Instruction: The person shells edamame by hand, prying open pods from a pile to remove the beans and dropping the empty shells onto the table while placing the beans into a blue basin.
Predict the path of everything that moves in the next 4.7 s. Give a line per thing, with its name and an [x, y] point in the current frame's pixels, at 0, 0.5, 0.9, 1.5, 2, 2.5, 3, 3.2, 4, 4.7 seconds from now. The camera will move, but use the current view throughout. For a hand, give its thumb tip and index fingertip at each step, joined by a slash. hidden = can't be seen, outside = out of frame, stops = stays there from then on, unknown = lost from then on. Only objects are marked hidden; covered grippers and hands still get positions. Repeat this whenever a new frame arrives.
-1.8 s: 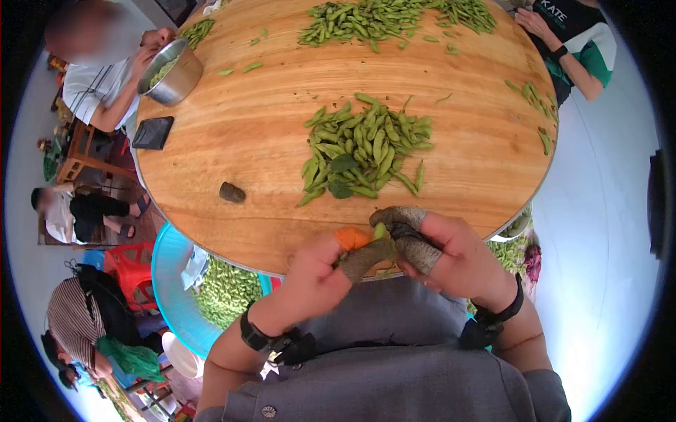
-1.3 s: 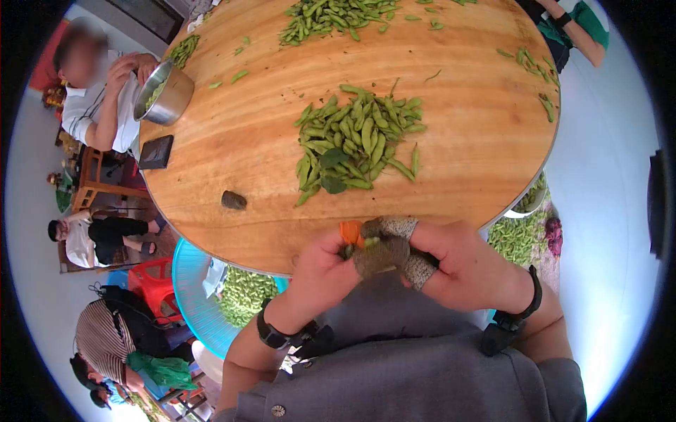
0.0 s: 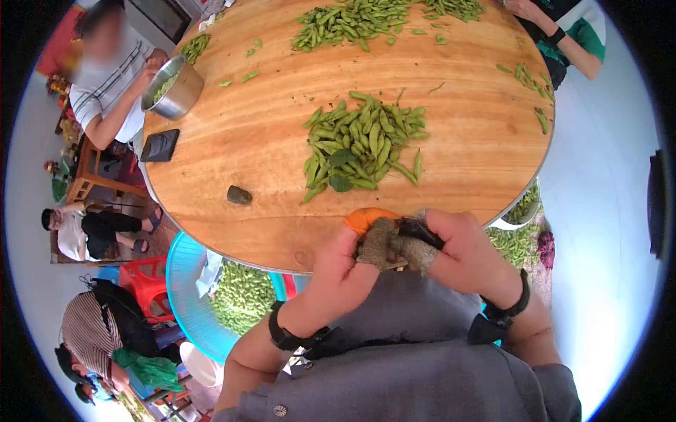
green edamame pod: hidden hidden hidden [390, 238] [389, 261] [380, 227] [379, 222] [380, 230] hidden hidden
handful of shelled edamame beans: hidden [369, 259] [368, 266] [366, 275] [364, 282] [350, 255] hidden hidden hidden [345, 251]
left hand: [371, 239]/[389, 215] [389, 261]/[391, 234] [387, 253]/[391, 236] [342, 252]/[359, 232] [370, 257]/[389, 253] [367, 257]/[371, 232] [360, 253]/[369, 223] [366, 246]/[372, 235] [382, 256]/[387, 235] [343, 205]/[368, 239]
right hand: [404, 257]/[419, 242] [409, 233]/[404, 241] [402, 243]/[392, 251] [411, 266]/[425, 250] [398, 249]/[388, 234] [410, 250]/[386, 219] [405, 237]/[383, 209] [405, 251]/[379, 227] [420, 257]/[402, 228] [431, 171]/[441, 161]

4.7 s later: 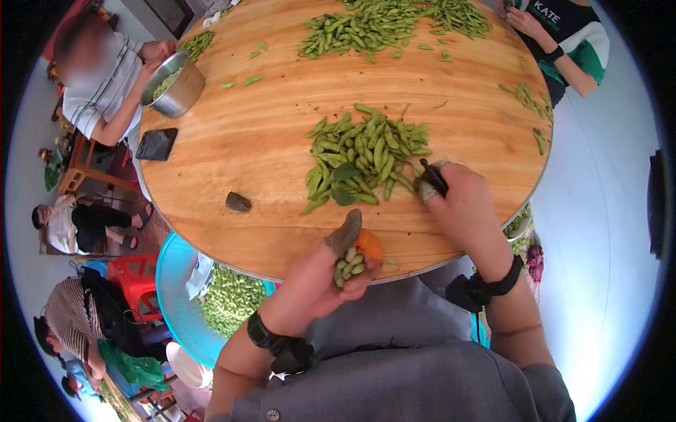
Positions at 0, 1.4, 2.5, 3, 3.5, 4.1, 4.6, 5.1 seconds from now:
green edamame pod: [416, 172] [403, 232] [389, 234] [390, 235] [397, 229] hidden hidden hidden
handful of shelled edamame beans: [349, 266] hidden hidden hidden [373, 238] hidden hidden hidden
left hand: [348, 221]/[372, 255] [380, 266]/[392, 239] [364, 267]/[377, 242] [373, 263]/[380, 249] [405, 247]/[402, 230] [381, 192]/[394, 179] [393, 209]/[406, 205] [382, 223]/[401, 181]
right hand: [433, 189]/[443, 179] [427, 256]/[404, 220] [421, 255]/[399, 219] [420, 247]/[396, 229] [429, 247]/[410, 219] [430, 238]/[420, 220] [415, 221]/[412, 211] [418, 219]/[412, 213]

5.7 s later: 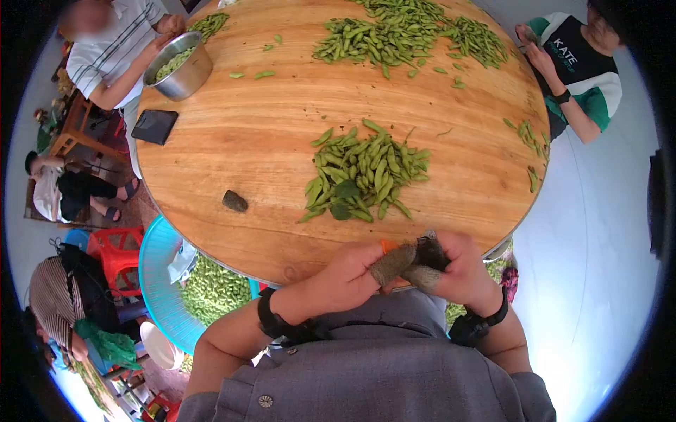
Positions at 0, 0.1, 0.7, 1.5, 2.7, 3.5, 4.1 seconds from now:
green edamame pod: [401, 208] [401, 208] [390, 208] [389, 223] hidden [395, 220] [408, 223]
left hand: [394, 263]/[401, 264] [398, 272]/[405, 279] [377, 238]/[390, 228] [374, 252]/[386, 227] [394, 234]/[398, 228] [379, 244]/[394, 219] [377, 230]/[394, 218]
right hand: [411, 271]/[413, 263] [425, 277]/[418, 274] [410, 222]/[417, 210] [417, 251]/[405, 215] [420, 256]/[401, 230] [404, 249]/[406, 241] [412, 244]/[421, 238]

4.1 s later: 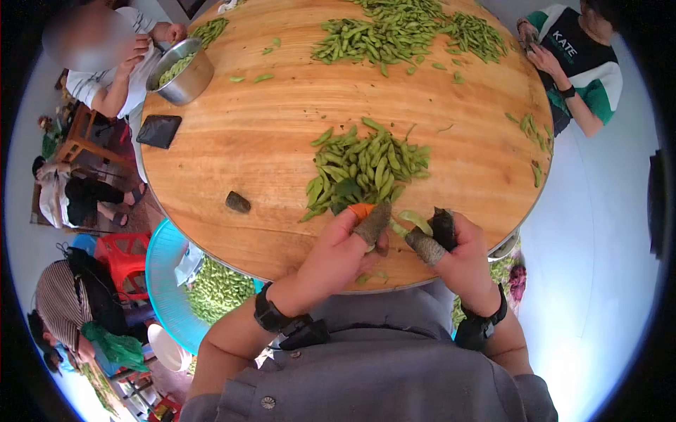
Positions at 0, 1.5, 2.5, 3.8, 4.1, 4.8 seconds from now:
green edamame pod: [410, 220] [413, 244] hidden hidden hidden hidden
green edamame pod: hidden [380, 207] [380, 207] [411, 215] [406, 221] [401, 211]
left hand: [377, 227]/[394, 215] [388, 241]/[393, 231] [401, 269]/[399, 258] [386, 233]/[405, 223] [380, 229]/[399, 215] [383, 237]/[395, 215]
right hand: [413, 241]/[422, 235] [400, 256]/[406, 244] [407, 275]/[407, 263] [425, 203]/[414, 199] [422, 212]/[409, 203] [431, 243]/[421, 212]

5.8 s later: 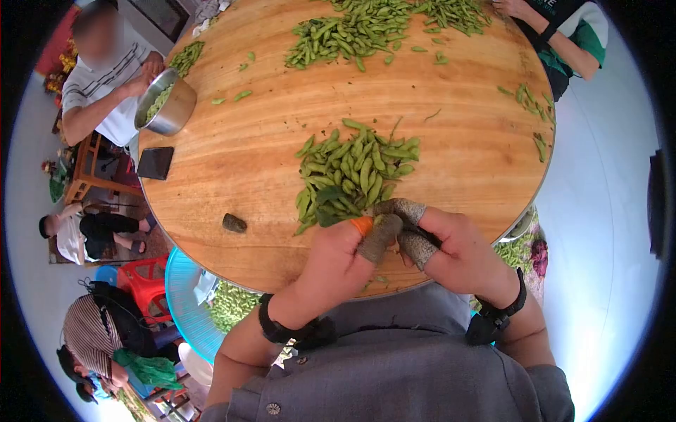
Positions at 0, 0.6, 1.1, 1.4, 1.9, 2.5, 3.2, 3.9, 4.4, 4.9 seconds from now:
green edamame pod: [386, 226] [388, 236] [382, 218] [386, 228] [363, 246] [378, 244] hidden hidden hidden hidden
green edamame pod: hidden hidden hidden hidden hidden hidden [383, 219] [374, 224] [372, 223] [368, 231]
handful of shelled edamame beans: hidden hidden hidden [330, 248] [343, 260] hidden hidden hidden hidden [347, 244]
left hand: [387, 237]/[390, 229] [368, 227]/[379, 221] [355, 228]/[365, 210] [349, 247]/[361, 222] [373, 265]/[377, 255] [361, 249]/[372, 242] [352, 251]/[367, 238] [363, 251]/[374, 237] [364, 246]/[368, 233] [376, 240]/[380, 234]
right hand: [409, 244]/[391, 221] [418, 240]/[398, 212] [388, 245]/[393, 231] [418, 239]/[415, 229] [418, 261]/[418, 248] [421, 265]/[419, 251] [411, 242]/[412, 222] [403, 258]/[389, 229] [400, 249]/[383, 226] [396, 249]/[374, 235]

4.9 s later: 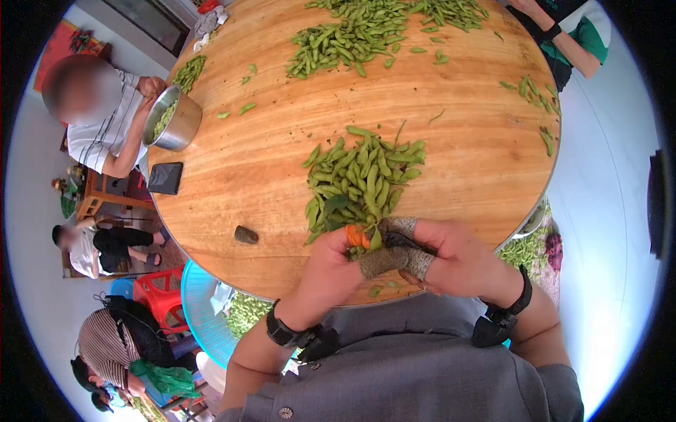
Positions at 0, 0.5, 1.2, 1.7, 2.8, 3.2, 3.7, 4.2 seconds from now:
green edamame pod: hidden hidden hidden hidden hidden [364, 256] [381, 225] [392, 240]
handful of shelled edamame beans: [356, 252] [363, 269] [355, 276] [242, 297] hidden hidden hidden hidden
left hand: [384, 246]/[388, 241] [375, 240]/[377, 249] [362, 253]/[382, 242] [223, 269]/[245, 267] [278, 282]/[282, 271] [352, 247]/[356, 226] [362, 258]/[371, 226] [376, 268]/[393, 245]
right hand: [403, 255]/[381, 242] [407, 260]/[390, 253] [406, 248]/[387, 232] [406, 244]/[388, 231] [382, 265]/[364, 240] [408, 278]/[389, 260] [416, 252]/[406, 219] [428, 268]/[399, 233]

